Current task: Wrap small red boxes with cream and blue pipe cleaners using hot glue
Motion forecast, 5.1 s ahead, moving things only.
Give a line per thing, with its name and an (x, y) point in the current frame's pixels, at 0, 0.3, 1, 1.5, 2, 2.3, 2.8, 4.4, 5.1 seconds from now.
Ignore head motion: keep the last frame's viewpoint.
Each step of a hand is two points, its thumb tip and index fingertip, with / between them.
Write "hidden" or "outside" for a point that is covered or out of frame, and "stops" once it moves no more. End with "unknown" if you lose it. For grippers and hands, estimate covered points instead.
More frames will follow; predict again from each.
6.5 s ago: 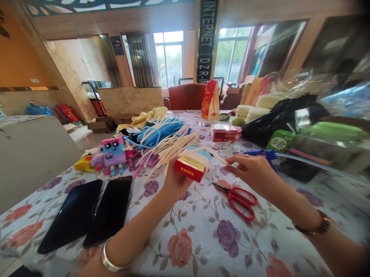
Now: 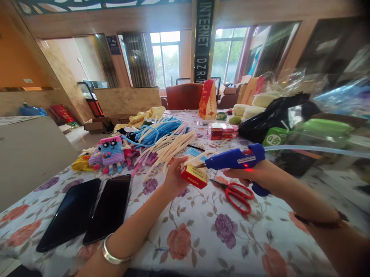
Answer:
small red box wrapped in blue and cream pipe cleaners: (195, 172) (194, 169) (191, 167) (189, 164) (188, 164) (188, 163) (189, 161) (194, 165) (203, 169)
blue hot glue gun: (240, 159) (241, 160) (242, 159) (242, 159) (242, 159) (243, 159) (241, 159) (254, 151) (262, 155)
cream pipe cleaner: (201, 155) (200, 153) (199, 150) (198, 147) (198, 147) (198, 146) (198, 144) (212, 156) (220, 175)
left hand: (189, 157)/(195, 159) (186, 156)/(193, 156) (183, 154)/(190, 154) (181, 153)/(188, 154) (180, 152)/(188, 152) (180, 151)/(188, 151) (179, 151)/(188, 151) (187, 163)/(193, 152) (199, 180)/(194, 150)
right hand: (224, 173)/(239, 175) (224, 173)/(237, 175) (226, 172)/(241, 175) (226, 172)/(241, 176) (227, 173)/(245, 177) (227, 172)/(248, 178) (227, 172)/(245, 178) (244, 155)/(258, 164) (228, 164)/(215, 157)

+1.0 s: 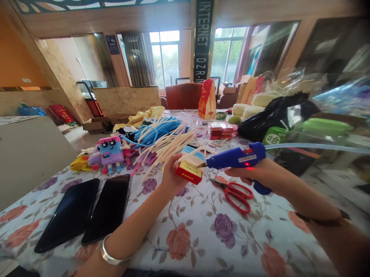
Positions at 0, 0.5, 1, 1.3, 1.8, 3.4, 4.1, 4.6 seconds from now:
small red box wrapped in blue and cream pipe cleaners: (190, 167) (188, 164) (187, 163) (187, 163) (188, 161) (193, 164) (202, 169) (204, 171)
blue hot glue gun: (241, 158) (241, 158) (241, 159) (242, 159) (240, 158) (254, 150) (262, 155) (262, 155)
cream pipe cleaner: (198, 149) (197, 147) (197, 146) (197, 146) (197, 144) (211, 156) (219, 175) (217, 172)
left hand: (182, 154)/(189, 154) (180, 152)/(187, 154) (179, 152)/(188, 152) (179, 151)/(188, 151) (178, 150)/(187, 151) (186, 162)/(192, 152) (198, 180)/(193, 150) (198, 183)/(192, 156)
right hand: (225, 172)/(240, 175) (225, 172)/(240, 175) (226, 172)/(244, 176) (226, 172)/(247, 178) (226, 172)/(244, 177) (244, 155)/(258, 164) (227, 163)/(214, 157) (227, 162)/(215, 155)

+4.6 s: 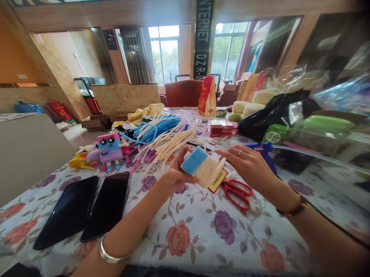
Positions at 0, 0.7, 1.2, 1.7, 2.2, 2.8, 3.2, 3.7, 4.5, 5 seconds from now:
small red box wrapped in blue and cream pipe cleaners: (203, 168) (203, 168) (200, 163) (198, 157) (200, 156) (207, 161) (207, 160) (207, 161) (208, 165) (209, 165)
cream pipe cleaner: (217, 169) (216, 169) (210, 165) (200, 158) (197, 157) (295, 192) (291, 186) (286, 183) (278, 181) (278, 180)
left hand: (198, 180)/(191, 153) (199, 183)/(194, 151) (196, 174)/(188, 144) (189, 155)/(189, 139) (193, 152)/(201, 150) (195, 154)/(208, 159) (201, 160)/(206, 149) (212, 173)/(210, 150) (213, 179)/(211, 158) (212, 180)/(212, 160)
right hand: (227, 159)/(215, 152) (223, 160)/(211, 153) (217, 164)/(208, 162) (208, 173)/(208, 173) (207, 170)/(216, 176) (213, 164)/(222, 174) (214, 162)/(224, 172) (215, 162)/(223, 172) (218, 166)/(220, 171) (221, 167)/(220, 172)

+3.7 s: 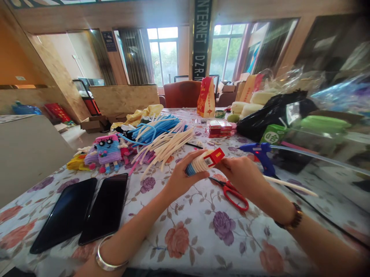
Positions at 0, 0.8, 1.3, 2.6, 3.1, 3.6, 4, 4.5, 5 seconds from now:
cream pipe cleaner: (283, 183) (276, 181) (276, 181) (245, 206) (242, 205) (240, 202) (237, 202) (207, 165) (207, 165)
left hand: (211, 174)/(208, 151) (211, 180)/(209, 159) (210, 181)/(211, 160) (200, 169)/(206, 160) (199, 169)/(206, 162) (195, 168)/(203, 150) (194, 168)/(205, 153) (193, 168)/(204, 156) (193, 168)/(204, 156)
right hand: (214, 163)/(222, 173) (216, 167)/(219, 172) (219, 168)/(219, 172) (208, 160)/(205, 170) (205, 165)/(205, 172) (205, 170)/(208, 175) (203, 168)/(206, 175) (206, 167)/(214, 181) (206, 165)/(213, 180)

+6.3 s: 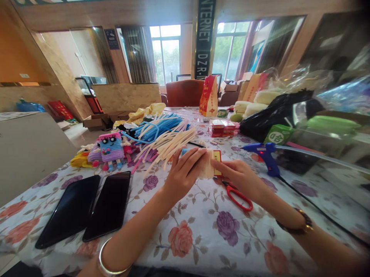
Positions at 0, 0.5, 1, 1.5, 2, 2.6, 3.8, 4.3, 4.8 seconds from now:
small red box wrapped in blue and cream pipe cleaners: (204, 162) (203, 162) (202, 162) (199, 168) (200, 172) (196, 169) (198, 172) (199, 168) (199, 169)
cream pipe cleaner: (212, 166) (206, 162) (205, 147) (206, 149) (207, 150) (209, 171) (249, 172) (261, 194) (206, 151)
left hand: (198, 167)/(210, 155) (204, 169)/(208, 149) (201, 168)/(202, 145) (203, 169)/(200, 150) (200, 166)/(202, 159) (204, 172)/(203, 177) (201, 176)/(199, 153) (206, 174)/(199, 153) (200, 174)/(199, 154)
right hand: (214, 160)/(220, 180) (211, 163)/(208, 181) (202, 174)/(213, 186) (198, 181)/(206, 186) (203, 184)/(200, 178) (219, 164)/(209, 165) (209, 178)/(204, 184) (204, 180)/(212, 188) (202, 184)/(215, 193)

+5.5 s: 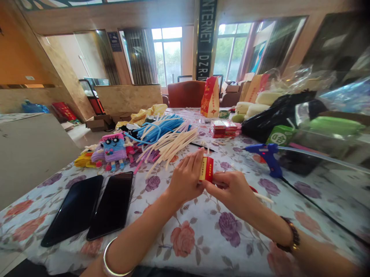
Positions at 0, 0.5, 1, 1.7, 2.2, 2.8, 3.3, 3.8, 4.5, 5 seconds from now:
cream pipe cleaner: (261, 197) (208, 150) (254, 215) (210, 161) (210, 162) (211, 161) (211, 160) (207, 164) (208, 164) (211, 166)
left hand: (208, 177)/(207, 150) (205, 169)/(208, 150) (209, 171)/(205, 148) (212, 176)/(204, 148) (211, 176)/(208, 151) (212, 176)/(209, 153) (214, 174)/(194, 141) (204, 160)/(191, 140) (206, 163)/(194, 143) (207, 167)/(198, 145)
right hand: (205, 183)/(224, 193) (206, 171)/(210, 187) (214, 163)/(211, 177) (216, 158)/(212, 166) (214, 161)/(212, 169) (215, 160)/(217, 172) (214, 161)/(217, 171) (209, 168)/(208, 171) (211, 168)/(210, 170) (215, 169)/(216, 174)

